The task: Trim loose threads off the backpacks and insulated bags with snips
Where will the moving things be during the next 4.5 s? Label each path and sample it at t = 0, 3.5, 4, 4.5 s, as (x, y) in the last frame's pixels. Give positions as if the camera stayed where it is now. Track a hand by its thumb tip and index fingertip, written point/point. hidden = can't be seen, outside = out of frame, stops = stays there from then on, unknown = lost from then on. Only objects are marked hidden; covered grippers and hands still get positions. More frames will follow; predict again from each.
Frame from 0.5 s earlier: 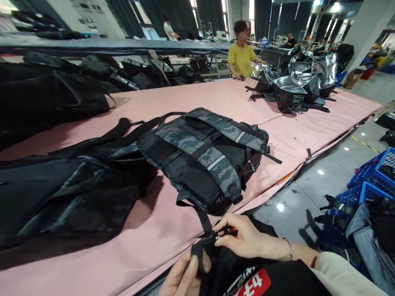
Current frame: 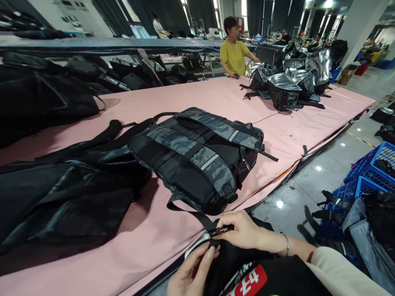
black backpack with camouflage straps: (196, 158) (189, 176) (225, 183) (239, 191)
thread snips: (221, 229) (266, 168) (272, 249) (267, 249)
right hand: (209, 236)/(218, 239) (262, 166)/(264, 166) (265, 266)/(260, 252) (261, 259)/(260, 253)

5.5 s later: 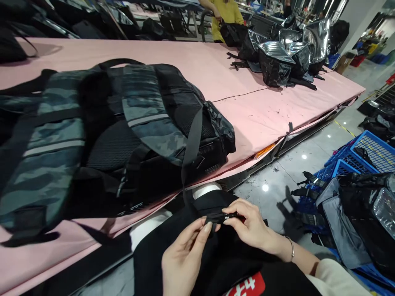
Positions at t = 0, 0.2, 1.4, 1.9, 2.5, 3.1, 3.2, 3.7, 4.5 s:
black backpack with camouflage straps: (114, 141) (106, 145) (92, 144) (81, 145) (90, 144) (82, 145) (79, 145) (83, 144) (85, 145)
thread snips: (228, 216) (225, 214) (214, 214) (212, 207) (209, 213) (206, 217) (207, 217) (207, 214) (213, 215)
left hand: (210, 226)/(206, 220) (204, 223)/(203, 218) (193, 227)/(196, 223) (191, 227)/(202, 223) (177, 231)/(188, 230) (176, 228)/(190, 231) stops
right hand: (226, 219)/(222, 215) (223, 220)/(219, 210) (214, 220)/(209, 213) (193, 218)/(202, 218) (209, 214)/(204, 209) (205, 221)/(204, 214) (206, 221)/(204, 213) (210, 215)/(208, 214) (215, 217)/(212, 212)

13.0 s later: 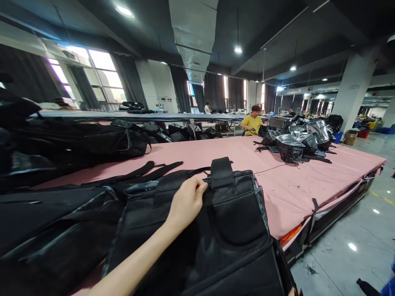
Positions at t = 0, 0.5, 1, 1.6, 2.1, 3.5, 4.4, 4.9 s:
black backpack with camouflage straps: (197, 243) (196, 247) (195, 249) (195, 249) (196, 248) (198, 234) (199, 243) (193, 273)
thread snips: hidden hidden (279, 235) (225, 202) (225, 200) (247, 190) (244, 190) (243, 192)
left hand: (203, 183)/(201, 190) (212, 186)/(212, 189) (208, 191)/(210, 193) (206, 195)/(208, 198) (208, 195)/(208, 199) (233, 177)/(230, 181) (216, 182)/(214, 185) unknown

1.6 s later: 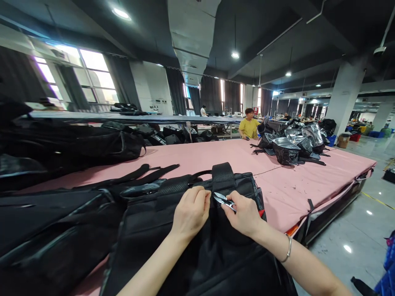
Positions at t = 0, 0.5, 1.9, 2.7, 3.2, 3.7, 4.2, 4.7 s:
black backpack with camouflage straps: (197, 245) (199, 244) (200, 232) (202, 240) (196, 267) (196, 267) (196, 267) (186, 283)
thread snips: (225, 201) (226, 200) (246, 191) (243, 190) (241, 192) (245, 185) (250, 214) (243, 241)
left hand: (207, 194)/(210, 198) (209, 195)/(210, 198) (232, 178)/(229, 182) (216, 182)/(214, 185) unknown
right hand: (225, 206)/(226, 202) (223, 203)/(224, 200) (244, 193)/(246, 192) (242, 193)/(242, 192) (240, 191)/(239, 191) (243, 186)/(246, 187) (248, 218)/(250, 213) (243, 247)/(244, 239)

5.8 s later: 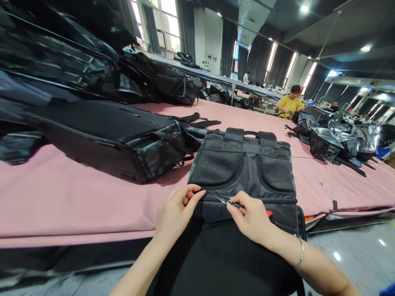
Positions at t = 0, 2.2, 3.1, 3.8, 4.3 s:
black backpack with camouflage straps: (241, 210) (237, 208) (249, 205) (240, 206) (250, 204)
thread snips: (230, 203) (310, 240) (311, 232) (267, 237) hidden
left hand: (202, 192)/(199, 192) (274, 222)/(276, 220) (136, 250)/(139, 246) (135, 243)/(134, 260) (183, 233)/(189, 227)
right hand: (230, 207)/(229, 206) (303, 235)/(306, 230) (302, 230)/(309, 227) (266, 242)/(266, 229) unknown

